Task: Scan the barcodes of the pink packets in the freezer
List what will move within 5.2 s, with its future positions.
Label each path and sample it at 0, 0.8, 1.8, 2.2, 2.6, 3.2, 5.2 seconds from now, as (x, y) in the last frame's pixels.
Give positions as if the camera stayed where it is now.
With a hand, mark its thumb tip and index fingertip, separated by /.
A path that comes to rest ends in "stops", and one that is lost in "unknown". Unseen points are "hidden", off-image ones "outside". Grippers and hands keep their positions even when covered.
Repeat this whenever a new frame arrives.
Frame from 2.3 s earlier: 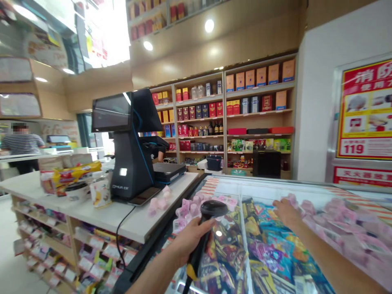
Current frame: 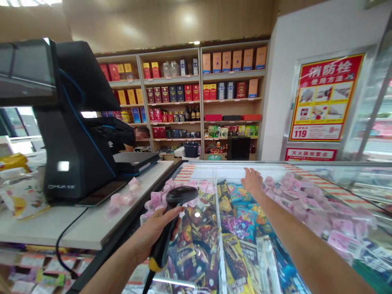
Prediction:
black and yellow barcode scanner: (171, 217) (187, 237) (167, 222) (180, 221) (190, 229) (183, 236) (185, 235)
pink jelly packet: (249, 182) (231, 190) (206, 188) (209, 186) (209, 186) hidden hidden
pink jelly packet: hidden (258, 179) (258, 179) (252, 186) (246, 192) (228, 197) hidden
left hand: (182, 207)/(181, 215) (201, 222)/(197, 233) (179, 209)/(178, 218) (191, 209)/(190, 220) (201, 214)/(197, 227) (195, 221)/(192, 230) (197, 221)/(194, 232)
right hand: (243, 179)/(242, 170) (234, 183)/(234, 181) (209, 191)/(209, 181) (250, 180)/(250, 175) (249, 188)/(245, 187) (233, 198)/(235, 197) (236, 185)/(236, 192)

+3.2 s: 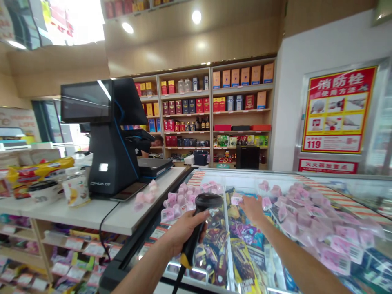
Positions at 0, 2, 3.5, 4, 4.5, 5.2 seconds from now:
black and yellow barcode scanner: (200, 222) (202, 220) (205, 219) (209, 220) (202, 216) (205, 214)
pink jelly packet: hidden hidden hidden (277, 206) (247, 200) (239, 189)
left hand: (209, 211)/(206, 219) (211, 210)/(208, 219) (214, 210)/(211, 221) (219, 210)/(215, 221) (211, 207)/(209, 215) (213, 205)/(212, 215)
right hand: (241, 202)/(243, 202) (243, 190)/(244, 197) (257, 199)/(256, 193) (282, 215)/(276, 204) (247, 206)/(245, 196) (241, 195)/(239, 178)

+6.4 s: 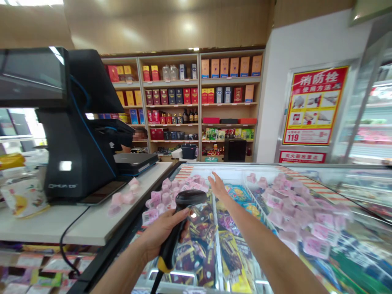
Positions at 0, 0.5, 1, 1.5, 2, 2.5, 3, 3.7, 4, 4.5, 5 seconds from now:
black and yellow barcode scanner: (180, 220) (210, 225) (210, 226) (205, 216) (202, 213) (186, 209) (209, 217) (210, 215) (213, 214) (177, 218) (190, 228)
pink jelly packet: hidden (268, 196) (245, 199) (230, 196) (232, 189) (214, 188) hidden hidden hidden hidden hidden
pink jelly packet: hidden hidden hidden hidden hidden hidden hidden (251, 189) (249, 185) (225, 193) (214, 193)
left hand: (190, 209)/(190, 217) (223, 213)/(220, 222) (224, 214)/(221, 224) (217, 204)/(216, 213) (212, 202)/(210, 213) (197, 196)/(195, 205) (220, 204)/(219, 213) (222, 202)/(219, 212) (225, 202)/(222, 210) (190, 207)/(188, 216) (202, 215)/(200, 224)
right hand: (209, 178)/(212, 173) (275, 198)/(273, 194) (249, 200)/(244, 194) (234, 198)/(231, 194) (235, 192)/(236, 192) (216, 190)/(218, 189) unknown

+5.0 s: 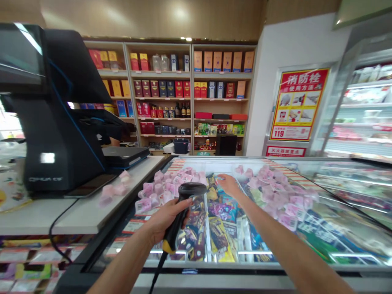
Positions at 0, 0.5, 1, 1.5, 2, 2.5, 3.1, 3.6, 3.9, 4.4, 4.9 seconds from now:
black and yellow barcode scanner: (182, 211) (194, 211) (187, 207) (183, 208) (176, 202) (168, 204) (194, 207) (199, 208) (196, 207) (182, 205) (195, 207)
pink jelly packet: hidden (264, 203) (247, 184) (226, 178) (208, 186) (191, 193) hidden hidden hidden hidden hidden
pink jelly packet: hidden hidden hidden (260, 197) (260, 197) (260, 197) (261, 196) (243, 186) (234, 180) (208, 178) (212, 180)
pink jelly packet: hidden hidden hidden hidden hidden hidden hidden (264, 188) (264, 188) (264, 188) (252, 181)
left hand: (193, 199)/(190, 207) (205, 203)/(201, 209) (197, 196)/(195, 204) (194, 197)/(190, 206) (187, 190)/(184, 200) (180, 192)/(177, 200) (206, 197)/(201, 205) (210, 198)/(206, 206) (208, 198)/(205, 206) (191, 194)/(187, 204) (206, 196)/(201, 205)
right hand: (219, 180)/(217, 177) (258, 207)/(257, 199) (241, 186)/(241, 183) (226, 176)/(220, 176) unknown

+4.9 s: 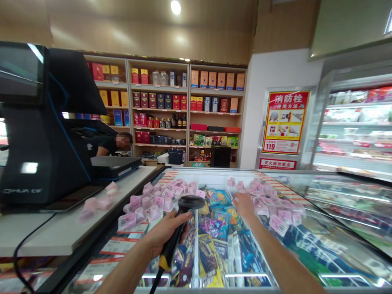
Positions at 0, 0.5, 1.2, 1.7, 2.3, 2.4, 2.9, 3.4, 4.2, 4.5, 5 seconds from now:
black and yellow barcode scanner: (181, 224) (190, 215) (177, 218) (168, 215) (193, 217) (194, 217) (195, 218) (189, 215) (177, 218) (190, 219) (194, 216)
pink jelly packet: (236, 196) (229, 190) (200, 196) hidden hidden hidden hidden hidden hidden hidden hidden
pink jelly packet: hidden hidden hidden hidden hidden hidden (232, 188) (226, 191) (206, 194) hidden hidden
pink jelly packet: hidden hidden hidden hidden hidden hidden hidden hidden (238, 204) (238, 200) (231, 193)
left hand: (193, 211)/(187, 221) (200, 204)/(199, 211) (188, 205)/(186, 215) (178, 204)/(177, 213) (202, 205)/(198, 215) (204, 206)/(200, 215) (205, 206)/(203, 216) (198, 203)/(196, 213) (188, 207)/(186, 217) (201, 207)/(198, 217) (205, 204)/(204, 214)
right hand: (236, 199)/(235, 196) (232, 186)/(232, 185) (224, 189)/(223, 187) (196, 191)/(195, 188) (239, 196)/(238, 191) (236, 196)/(233, 193) (238, 186)/(240, 185) (230, 188)/(232, 186) (211, 191)/(211, 189) (235, 199)/(235, 194) (234, 191)/(234, 191)

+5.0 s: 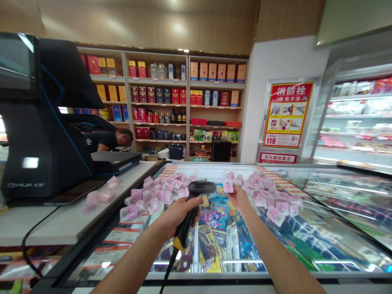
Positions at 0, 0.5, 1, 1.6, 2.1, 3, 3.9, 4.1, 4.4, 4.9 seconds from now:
black and yellow barcode scanner: (192, 208) (185, 202) (173, 201) (181, 199) (182, 206) (180, 207) (183, 207) (174, 200) (170, 199) (182, 193)
pink jelly packet: (228, 186) (204, 189) (204, 189) hidden hidden hidden hidden hidden hidden hidden
pink jelly packet: hidden hidden (233, 177) (232, 178) (232, 178) (234, 180) (221, 181) (189, 188) (199, 184) (205, 179)
left hand: (202, 197)/(201, 206) (196, 192)/(193, 201) (181, 190)/(182, 197) (191, 189)/(189, 197) (192, 194)/(188, 204) (192, 195)/(189, 204) (194, 197)/(192, 204) (186, 190)/(183, 199) (182, 188)/(180, 198) (188, 187)/(185, 199)
right hand: (232, 184)/(232, 184) (222, 185)/(223, 181) (197, 185)/(195, 181) (233, 180)/(231, 175) (240, 181)/(237, 180) (234, 183)/(234, 179) (226, 181)/(220, 180) (218, 184)/(218, 182) (204, 184)/(205, 183) (227, 175)/(228, 172)

